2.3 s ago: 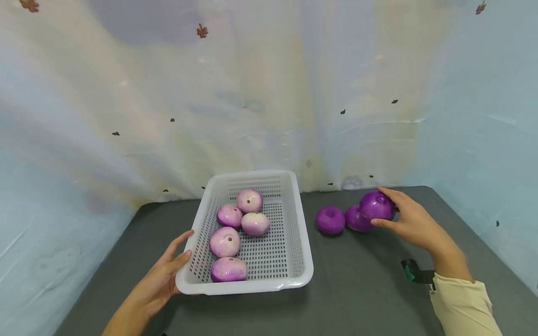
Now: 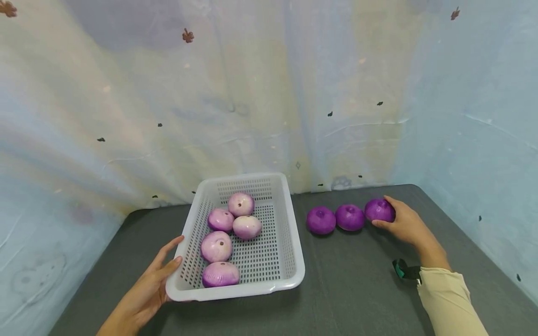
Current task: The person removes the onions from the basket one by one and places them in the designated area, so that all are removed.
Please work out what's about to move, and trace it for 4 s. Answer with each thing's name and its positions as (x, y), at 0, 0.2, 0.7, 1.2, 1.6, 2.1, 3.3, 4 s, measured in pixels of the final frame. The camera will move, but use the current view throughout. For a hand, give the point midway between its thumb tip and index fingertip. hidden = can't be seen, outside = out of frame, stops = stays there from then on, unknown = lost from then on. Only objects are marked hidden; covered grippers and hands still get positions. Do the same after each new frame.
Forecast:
right hand: (376, 211) (376, 212) (376, 215) (377, 213) (376, 199) (355, 194) (250, 218) (244, 228)

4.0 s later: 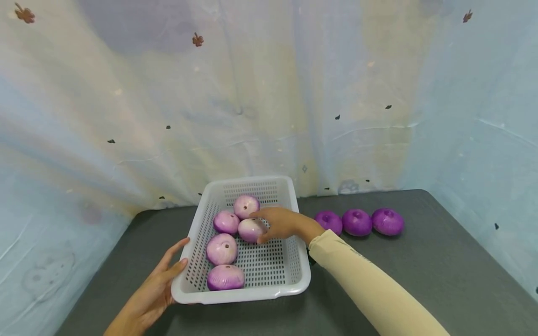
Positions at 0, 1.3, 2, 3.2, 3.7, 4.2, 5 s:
pale pink-purple onion: (252, 231) (256, 250) (260, 240) (302, 249) (308, 246) (306, 246) (266, 255)
right hand: (249, 230) (249, 255) (252, 242) (299, 253) (304, 250) (306, 249) (261, 260)

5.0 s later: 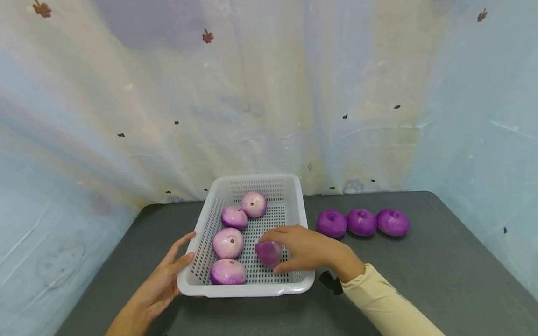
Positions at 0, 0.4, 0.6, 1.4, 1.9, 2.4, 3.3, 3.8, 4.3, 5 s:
pale pink-purple onion: (270, 253) (260, 268) (260, 268) (258, 266) (288, 229) (343, 205) (412, 203) (426, 212) (425, 222) (424, 223)
right hand: (264, 257) (257, 268) (255, 269) (256, 269) (285, 230) (342, 205) (410, 202) (425, 211) (424, 221) (422, 222)

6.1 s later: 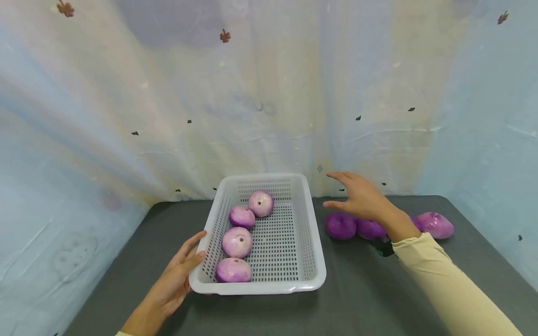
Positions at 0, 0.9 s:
right hand: (323, 190) (267, 195)

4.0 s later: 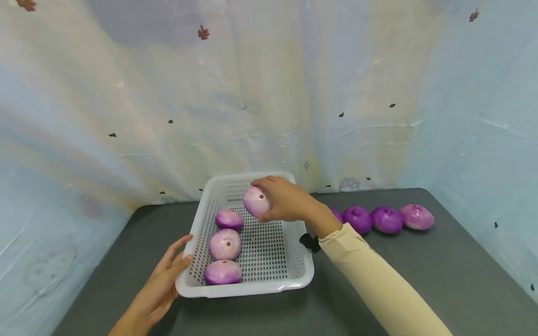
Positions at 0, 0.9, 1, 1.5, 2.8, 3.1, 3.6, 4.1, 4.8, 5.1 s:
purple onion with pale base: (258, 201) (291, 226) (293, 230) (293, 224) (299, 228) (301, 228) (308, 231) (313, 232) (324, 236) (333, 236)
right hand: (251, 203) (282, 227) (284, 228) (284, 225) (292, 226) (296, 228) (303, 232) (309, 234) (320, 237) (328, 238)

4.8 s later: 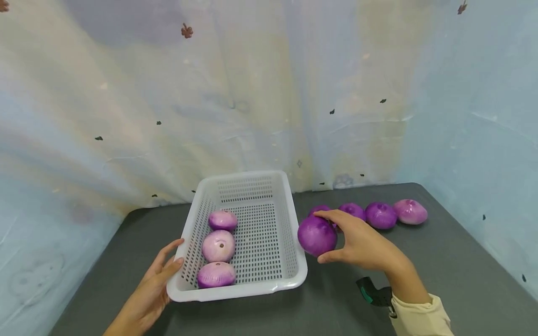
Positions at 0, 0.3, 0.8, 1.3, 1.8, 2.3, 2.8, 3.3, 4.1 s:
purple onion with pale base: (317, 235) (327, 235) (331, 238) (333, 240) (332, 243) (336, 244) stops
right hand: (313, 236) (322, 237) (327, 238) (330, 240) (329, 243) (332, 246) stops

